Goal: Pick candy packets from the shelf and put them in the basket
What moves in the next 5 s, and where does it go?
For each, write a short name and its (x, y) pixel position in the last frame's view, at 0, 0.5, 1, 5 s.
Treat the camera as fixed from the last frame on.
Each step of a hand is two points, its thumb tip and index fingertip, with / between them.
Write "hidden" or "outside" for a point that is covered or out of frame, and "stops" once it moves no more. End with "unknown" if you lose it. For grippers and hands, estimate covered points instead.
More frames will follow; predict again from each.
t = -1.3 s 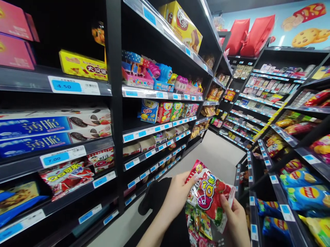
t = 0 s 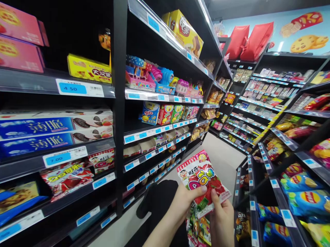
red and white strawberry candy packet: (203, 183) (198, 181) (216, 182) hidden
left hand: (210, 189)/(205, 174) (203, 181)/(200, 173) (211, 194)/(212, 181) (170, 166)/(170, 171)
right hand: (208, 191)/(210, 180) (211, 192)/(212, 184) (210, 195)/(214, 181) (199, 203)/(193, 202)

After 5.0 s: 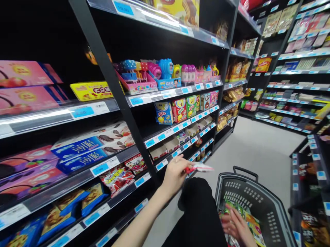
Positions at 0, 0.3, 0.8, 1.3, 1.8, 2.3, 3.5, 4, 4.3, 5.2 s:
red and white strawberry candy packet: (199, 168) (227, 194) (226, 213) (225, 213) (227, 218) (230, 228) (227, 229) (226, 233) (224, 231) (237, 229)
left hand: (189, 167)/(191, 171) (211, 200)/(216, 209) (184, 198)/(195, 191) (207, 214)/(209, 182) (208, 207)/(209, 214) (210, 206)/(198, 204) (199, 194)/(204, 169) (201, 195)/(204, 193) (201, 196)/(202, 197) (213, 229)/(195, 239)
right hand: (233, 208)/(226, 204) (269, 195)/(244, 169) (265, 241)/(268, 199) (256, 241)/(258, 227) (264, 243)/(262, 238) (274, 244)/outside (274, 243)/(286, 246) outside outside/(273, 231) (279, 229)/(278, 237)

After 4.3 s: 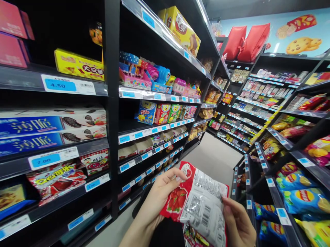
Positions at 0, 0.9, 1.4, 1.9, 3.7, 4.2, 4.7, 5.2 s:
red and white strawberry candy packet: (196, 202) (203, 205) (206, 177) (197, 186) hidden (223, 200) (213, 199) (216, 205)
left hand: (185, 177)/(184, 180) (188, 203)/(173, 214) (183, 184)/(202, 169) (196, 180)/(195, 171) unknown
right hand: (225, 205)/(223, 201) (226, 201)/(224, 210) (225, 194)/(221, 198) unknown

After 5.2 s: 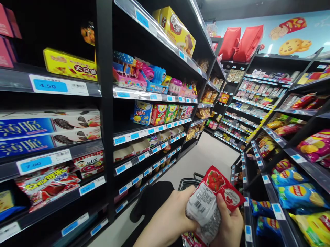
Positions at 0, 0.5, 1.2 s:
red and white strawberry candy packet: (212, 204) (211, 204) (226, 203)
left hand: (198, 228)/(203, 211) (196, 237)/(202, 210) (207, 215)/(207, 206)
right hand: (218, 194)/(217, 191) (220, 193)/(219, 186) (235, 200)/(228, 189)

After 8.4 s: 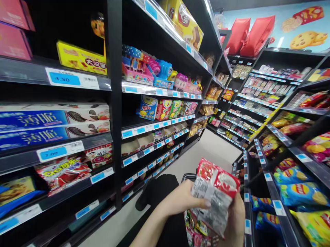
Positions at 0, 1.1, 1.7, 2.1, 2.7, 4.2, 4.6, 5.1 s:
red and white strawberry candy packet: (214, 196) (198, 178) (195, 190) (198, 190) (202, 195) (199, 195) (202, 191) (200, 190)
left hand: (212, 210)/(214, 200) (191, 183)/(187, 155) (186, 189)/(190, 181) (190, 185)/(190, 188) (192, 182)/(188, 188) (199, 198)/(199, 175) (198, 193)/(195, 189) (196, 180)/(195, 189)
right hand: (236, 187)/(224, 183) (215, 183)/(213, 172) (213, 204)/(216, 182) (219, 199)/(221, 199) (223, 196)/(229, 207) (224, 193)/(228, 191) (206, 192)/(221, 174) (214, 189)/(218, 177)

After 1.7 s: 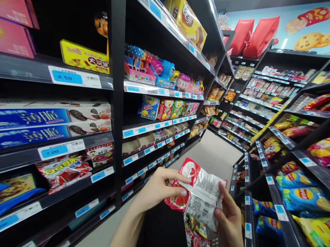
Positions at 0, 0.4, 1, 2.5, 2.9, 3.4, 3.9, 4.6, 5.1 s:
red and white strawberry candy packet: (196, 193) (199, 193) (203, 199) (200, 198) (203, 194) (201, 193) (201, 196) stops
left hand: (187, 192)/(191, 184) (191, 188)/(191, 191) (193, 185)/(189, 191) (200, 202)/(201, 178) (199, 196)/(196, 192) (197, 183)/(196, 192) (199, 178)/(200, 177) (193, 172)/(193, 190) (193, 171)/(193, 188)
right hand: (214, 208)/(217, 185) (220, 204)/(223, 203) (225, 201)/(231, 212) (226, 196)/(230, 195) (207, 196)/(223, 177) (216, 192)/(220, 180) (221, 193)/(222, 183) (224, 191)/(215, 190) (227, 189)/(218, 191)

